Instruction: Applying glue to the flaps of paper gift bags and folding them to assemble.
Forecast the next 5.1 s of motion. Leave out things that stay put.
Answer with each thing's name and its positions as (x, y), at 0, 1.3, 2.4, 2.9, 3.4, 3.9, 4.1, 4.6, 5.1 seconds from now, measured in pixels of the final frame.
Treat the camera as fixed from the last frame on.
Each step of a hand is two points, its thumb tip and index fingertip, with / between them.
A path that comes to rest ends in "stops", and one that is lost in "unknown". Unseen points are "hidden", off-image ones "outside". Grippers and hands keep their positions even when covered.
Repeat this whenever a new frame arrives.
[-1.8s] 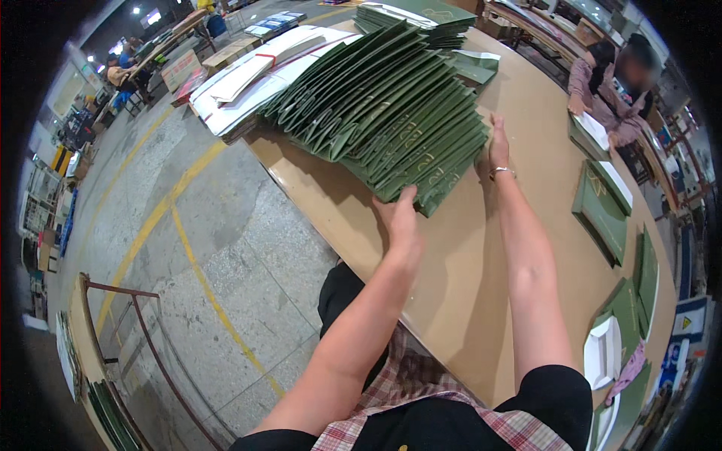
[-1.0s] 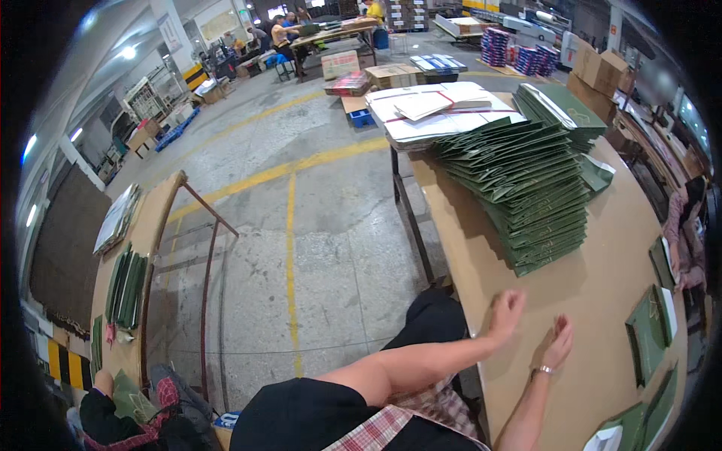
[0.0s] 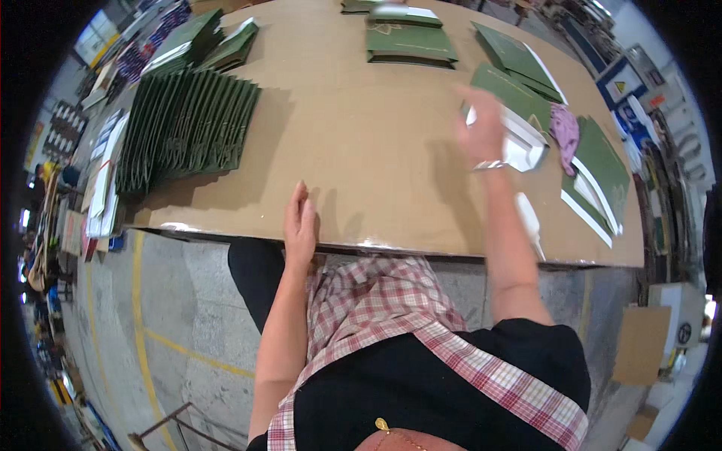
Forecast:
green paper gift bag: (510, 113) (380, 185) (387, 192) (383, 191) (380, 185) (381, 185) (381, 185) (382, 185) (385, 193)
white glue bottle: (528, 219) (528, 219) (523, 226) (484, 215) (369, 242) (361, 246) (366, 235) (378, 233) (479, 225)
left hand: (309, 204)/(302, 185) (350, 231)/(340, 222) (351, 210)/(348, 197) (345, 220)/(338, 208) (349, 221)/(341, 202) (350, 222)/(342, 203) (349, 222)/(341, 203) (350, 222)/(343, 204) (344, 223)/(336, 204)
right hand: (462, 115)/(456, 91) (429, 209)/(413, 199) (518, 212)/(533, 183) (500, 213)/(531, 167) (384, 243)/(407, 208) (379, 245)/(391, 215) (384, 234)/(395, 205) (395, 232)/(416, 202) (483, 226)/(517, 205)

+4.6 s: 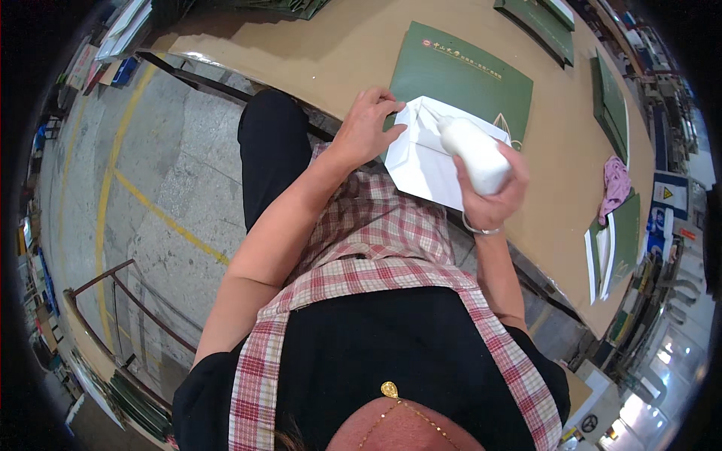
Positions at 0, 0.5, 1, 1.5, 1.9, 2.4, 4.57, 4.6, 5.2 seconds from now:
green paper gift bag: (459, 110) (455, 118) (454, 118) (468, 104) (472, 98) (471, 96) (472, 102) stops
white glue bottle: (474, 153) (548, 208) (540, 199) (568, 212) (494, 176) (458, 157) (534, 215) (536, 216) (528, 163)
left hand: (400, 127)/(403, 105) (393, 124)/(395, 102) (392, 124)/(395, 103) (411, 106)/(403, 91) (395, 116)/(409, 107) (395, 117)/(408, 106) (392, 109)/(405, 101) (391, 109)/(405, 101) (457, 155)/(481, 157)
right hand: (456, 162)/(503, 147) (533, 208)/(573, 212) (523, 199)/(561, 196) (557, 214)/(596, 223) (482, 185)/(529, 168) (446, 164)/(485, 139) (528, 212)/(553, 199) (531, 214)/(556, 201) (547, 172)/(533, 154)

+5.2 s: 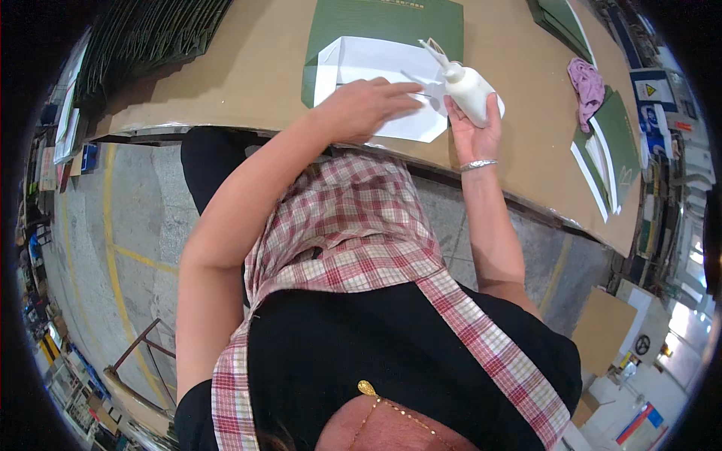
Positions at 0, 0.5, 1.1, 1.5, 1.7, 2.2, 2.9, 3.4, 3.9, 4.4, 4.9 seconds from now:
white glue bottle: (469, 92) (504, 147) (491, 156) (480, 162) (470, 162) (431, 144) (440, 135) (561, 167) (540, 155) stops
left hand: (390, 113)/(417, 106) (404, 108)/(427, 107) (401, 104)/(428, 107) (398, 100)/(426, 106) (396, 100)/(426, 106) (396, 98)/(429, 108) (396, 99)/(431, 109) (397, 99)/(431, 108) (396, 106)/(432, 108) (307, 66)/(325, 45) (318, 80)/(328, 67)
right hand: (496, 95)/(476, 83) (497, 152)/(532, 136) (484, 160)/(514, 141) (473, 167)/(504, 147) (462, 167)/(492, 145) (423, 152)/(449, 121) (439, 143)/(461, 113) (554, 165)/(565, 141) (451, 91)/(448, 66) (455, 95)/(450, 72) (458, 96)/(451, 78)

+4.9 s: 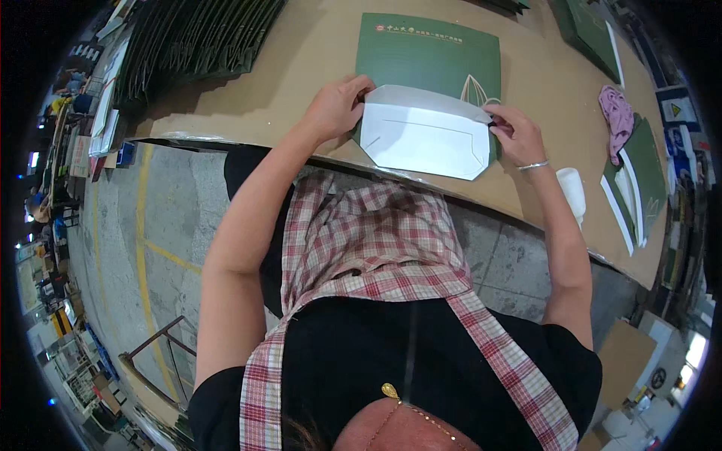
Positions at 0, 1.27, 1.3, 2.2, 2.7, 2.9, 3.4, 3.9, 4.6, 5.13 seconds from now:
large stack of folded green bags: (197, 43) (197, 43) (197, 43) (197, 43) (197, 43) (196, 36) (200, 25) (185, 45) (192, 46) (192, 44)
green paper gift bag: (428, 95) (425, 95) (427, 97) (438, 95) (426, 94) (408, 74) (290, 17) (268, 56) hidden hidden
left hand: (360, 106)/(369, 93) (390, 157)/(403, 133) (397, 165)/(409, 135) (416, 144)/(420, 114) (282, 35)/(289, 18) (280, 30)/(286, 22) (275, 12)/(283, 9) (263, 25)/(273, 20) (119, 124)/(115, 121) (120, 105)/(118, 108)
right hand: (494, 127)/(487, 108) (471, 169)/(482, 152) (471, 172)/(482, 154) (489, 157)/(494, 128) (478, 148)/(489, 116) (462, 120)/(475, 82) (287, 44)/(312, 5) (287, 1)/outside outside outside

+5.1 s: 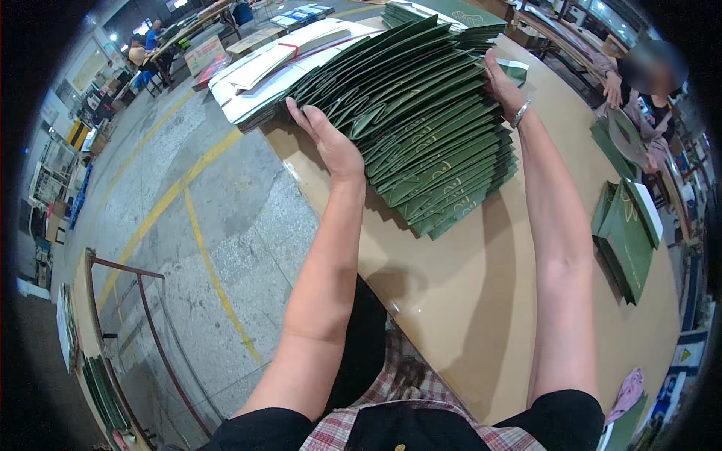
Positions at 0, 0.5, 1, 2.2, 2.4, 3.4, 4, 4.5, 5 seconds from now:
large stack of folded green bags: (406, 124) (400, 124) (417, 126) (421, 135) (412, 138) (424, 128) stops
green paper gift bag: (627, 235) (627, 235) (627, 235) (627, 235) (627, 235) (610, 223) (587, 272) (511, 329) (502, 338)
green paper gift bag: hidden hidden hidden hidden hidden (599, 236) (581, 288) (500, 334) (491, 298)
left hand: (303, 113)/(291, 101) (271, 111)/(276, 100) (302, 133)/(317, 114) (352, 149)/(369, 137) (347, 156)/(367, 144) (494, 312)/(507, 284) (509, 317)/(528, 289) (460, 351)/(508, 337) (439, 347)/(464, 337)
right hand: (490, 48)/(480, 62) (494, 25)/(455, 32) (522, 64)/(488, 69) (551, 102)/(520, 123) (509, 114)/(482, 134) (619, 256)/(618, 264) (567, 293)/(560, 296) (514, 419)/(516, 413) (550, 363)/(544, 358)

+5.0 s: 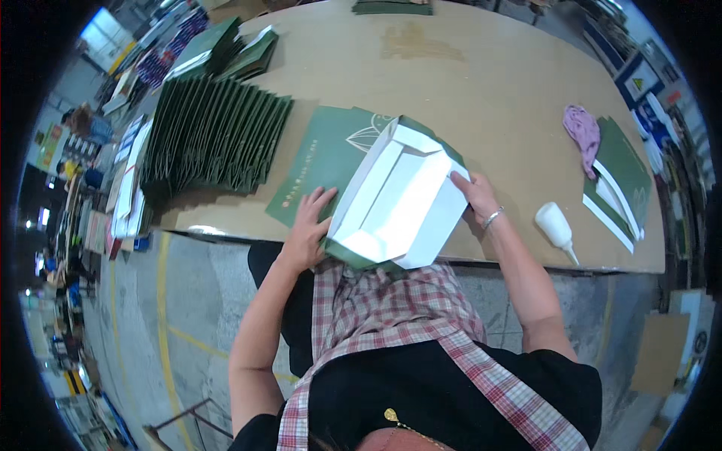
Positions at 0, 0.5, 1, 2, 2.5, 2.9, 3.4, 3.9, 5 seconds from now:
white glue bottle: (555, 228) (555, 228) (553, 226) (389, 238) (388, 233) (391, 233) (505, 235) (500, 229) (411, 245)
green paper gift bag: (400, 194) (551, 153) stops
green paper gift bag: (333, 175) (389, 199) (396, 200) (421, 181) (420, 180) (421, 180) (422, 190) (422, 190) (416, 171)
left hand: (335, 237)/(346, 215) (330, 211)/(365, 209) (341, 241)/(348, 221) (373, 201)/(371, 199) (371, 202)/(369, 200) (372, 202)/(369, 200) (367, 202)/(363, 201) (365, 202)/(362, 202) (375, 222)/(375, 213)
right hand: (458, 172)/(454, 176) (583, 193)/(578, 198) (554, 241)/(566, 214) (409, 239)/(429, 210) (409, 236)/(416, 208) (415, 235)/(418, 208) (510, 239)/(552, 222) (499, 232)/(531, 211) (424, 247)/(450, 211)

